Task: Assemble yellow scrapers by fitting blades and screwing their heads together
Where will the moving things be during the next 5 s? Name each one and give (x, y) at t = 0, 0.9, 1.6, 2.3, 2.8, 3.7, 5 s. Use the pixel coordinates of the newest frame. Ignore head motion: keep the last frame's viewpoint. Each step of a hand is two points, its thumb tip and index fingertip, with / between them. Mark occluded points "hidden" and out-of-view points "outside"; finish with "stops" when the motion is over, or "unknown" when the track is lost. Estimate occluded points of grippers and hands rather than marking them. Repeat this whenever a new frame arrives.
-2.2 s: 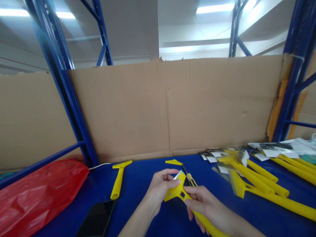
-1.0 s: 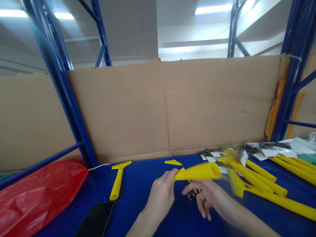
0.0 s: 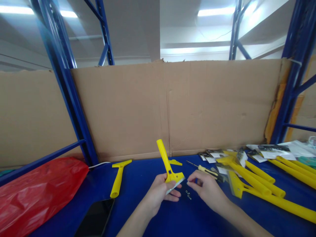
yellow scraper: (167, 163) (172, 165) (172, 165) (173, 164) (168, 163) (163, 162) (160, 160)
yellow and black screwdriver: (208, 172) (208, 172) (208, 172) (208, 172) (207, 169) (196, 186) (194, 177)
small metal fastener: (187, 183) (181, 181) (181, 181) (181, 179) (180, 177) (174, 174) (171, 172)
left hand: (179, 180)/(179, 178) (186, 183)/(185, 182) (184, 183)/(184, 182) (185, 184)/(185, 183) (179, 181)/(179, 178) (172, 177)/(173, 173) (168, 176)/(169, 173)
right hand: (188, 182)/(188, 184) (182, 179)/(182, 187) (184, 177)/(181, 184) (182, 179)/(186, 180) (209, 171)/(204, 165) (200, 188)/(190, 182) (202, 179)/(202, 166)

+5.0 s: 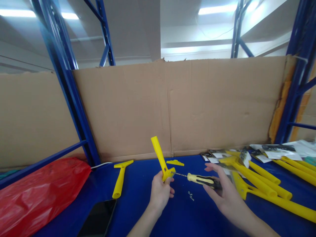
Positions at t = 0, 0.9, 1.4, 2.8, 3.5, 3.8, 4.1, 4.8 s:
right hand: (205, 180)/(204, 166) (209, 175)/(209, 162) (210, 176)/(206, 171) (208, 180)/(203, 164) (208, 180)/(205, 162) (209, 180)/(208, 159) (211, 175)/(209, 160) (206, 177)/(203, 172)

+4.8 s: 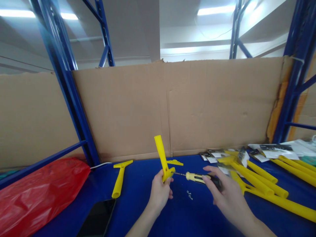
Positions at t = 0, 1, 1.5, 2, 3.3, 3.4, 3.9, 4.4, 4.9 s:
yellow scraper: (163, 160) (165, 161) (163, 161) (164, 160) (159, 156) (157, 156) (173, 164) (216, 165) (251, 176)
yellow and black screwdriver: (196, 178) (196, 179) (195, 179) (196, 178) (195, 183) (200, 172) (206, 179) stops
left hand: (169, 178)/(171, 172) (170, 178)/(171, 173) (170, 176)/(170, 172) (169, 178)/(171, 173) (169, 168)/(162, 167) (168, 168)/(161, 168) (163, 160)/(163, 166) (152, 161)/(152, 164) (131, 175)/(132, 172)
right hand: (205, 176)/(202, 171) (206, 179)/(206, 161) (204, 181)/(198, 170) (205, 178)/(199, 168) (199, 184)/(202, 195) (204, 177)/(205, 185) (208, 179)/(209, 171) (224, 169)/(215, 161) (224, 172)/(223, 173)

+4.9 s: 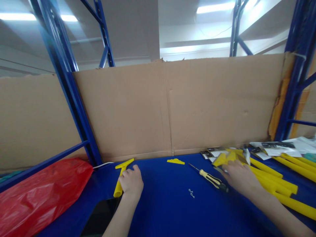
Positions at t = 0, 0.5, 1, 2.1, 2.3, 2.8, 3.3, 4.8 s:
yellow scraper: (252, 172) (243, 174) stops
yellow scraper: (121, 176) (122, 175) (155, 161) (168, 176) (174, 181) (181, 198) (191, 201) (194, 201)
metal scraper blade: hidden hidden (212, 161) (193, 166) (195, 161) (190, 168) (184, 172) (189, 176)
left hand: (132, 174)/(134, 172) (125, 174)/(127, 171) (155, 157)/(157, 160) (165, 159)/(175, 169) (176, 164)/(177, 172) (189, 186)/(184, 170) (199, 187)/(195, 176) (180, 172)/(184, 175)
right hand: (225, 170)/(224, 171) (231, 175)/(227, 177) (213, 162)/(210, 163) (202, 163)/(194, 162) (201, 163)/(196, 155) (194, 165)/(195, 166) (187, 169)/(189, 173) (188, 173)/(193, 180)

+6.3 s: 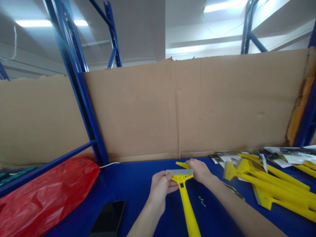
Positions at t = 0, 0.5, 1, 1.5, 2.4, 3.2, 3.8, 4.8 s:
yellow scraper: (186, 201) (189, 204) (193, 208) (192, 208) (197, 210) (214, 188) (213, 194) (207, 205)
metal scraper blade: (180, 172) (183, 174) (182, 178) (185, 178) (190, 177) (202, 157) (197, 159) (188, 166)
yellow clamp plate: (183, 165) (194, 156) (186, 176) (186, 177) (189, 182) (202, 160) (197, 163) (189, 171)
left hand: (172, 171)/(174, 172) (175, 173)/(177, 175) (178, 174)/(182, 176) (178, 174)/(181, 177) (185, 175)/(182, 173) (190, 186)/(193, 185) (196, 199)/(199, 199) (185, 176)/(179, 170)
right hand: (185, 169)/(185, 165) (196, 161)/(194, 164) (190, 175)/(188, 173) (189, 177)/(186, 175) (188, 181)/(190, 183) (200, 163)/(200, 170) (197, 164)/(197, 173) (186, 173)/(188, 184)

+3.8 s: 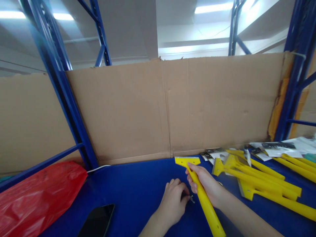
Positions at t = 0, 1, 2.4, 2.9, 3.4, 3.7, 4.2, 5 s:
yellow scraper: (201, 191) (195, 201) (185, 163) (165, 157) (169, 157) (172, 157) (175, 157) (174, 157)
metal scraper blade: (187, 157) (179, 165) hidden (179, 173) (183, 177) hidden hidden hidden
yellow clamp plate: (187, 161) (179, 170) hidden hidden hidden hidden hidden hidden
small metal screw: (190, 196) hidden hidden (171, 175) (176, 178) hidden hidden hidden
left hand: (186, 197)/(189, 196) (174, 175)/(170, 170) (171, 178)/(176, 175) (175, 177)/(174, 175) (182, 179)/(179, 179) (186, 179)/(181, 182) (182, 181)/(181, 184) (181, 182)/(181, 183)
right hand: (187, 163)/(187, 171) (176, 172)/(178, 183) (186, 162)/(177, 176) (195, 196)/(191, 199) (181, 178)/(180, 182) (179, 179)/(178, 185) (180, 177)/(179, 184) (180, 177)/(181, 185)

